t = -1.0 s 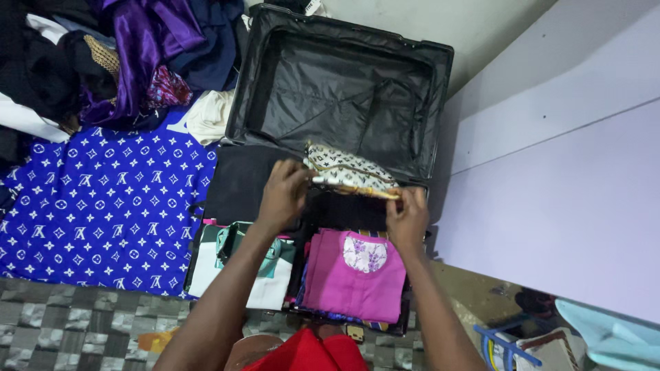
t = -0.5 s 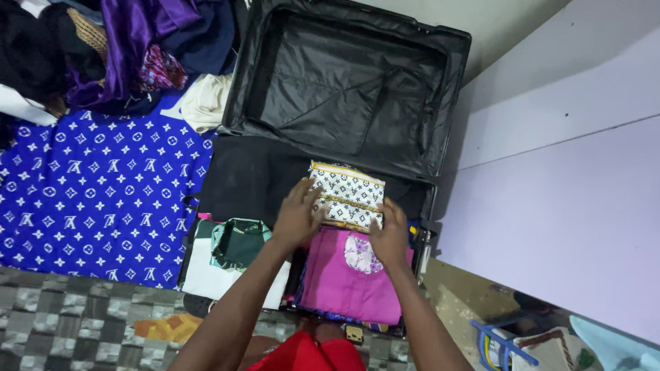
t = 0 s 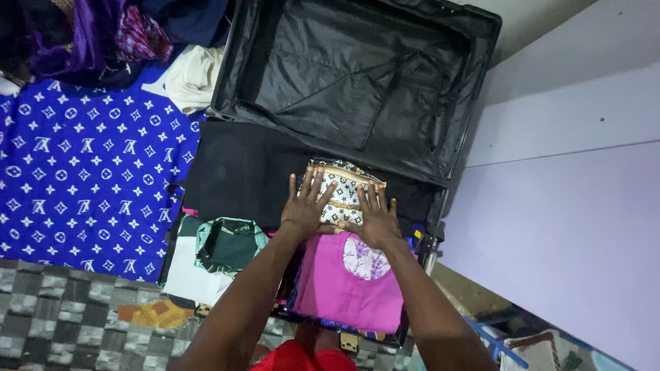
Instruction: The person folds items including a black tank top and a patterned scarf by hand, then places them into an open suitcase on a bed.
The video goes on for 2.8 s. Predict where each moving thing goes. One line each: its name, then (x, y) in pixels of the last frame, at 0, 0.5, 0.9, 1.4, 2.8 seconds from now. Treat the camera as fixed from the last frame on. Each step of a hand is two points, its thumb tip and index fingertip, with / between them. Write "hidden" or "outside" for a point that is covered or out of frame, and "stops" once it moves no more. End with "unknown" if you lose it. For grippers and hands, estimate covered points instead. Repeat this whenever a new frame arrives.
left hand: (340, 233)/(335, 181) (340, 222)/(328, 180) (121, 277)/(153, 248) outside outside
right hand: (340, 225)/(360, 186) (349, 225)/(370, 200) (324, 245)/(328, 230) (13, 285)/(33, 258) outside

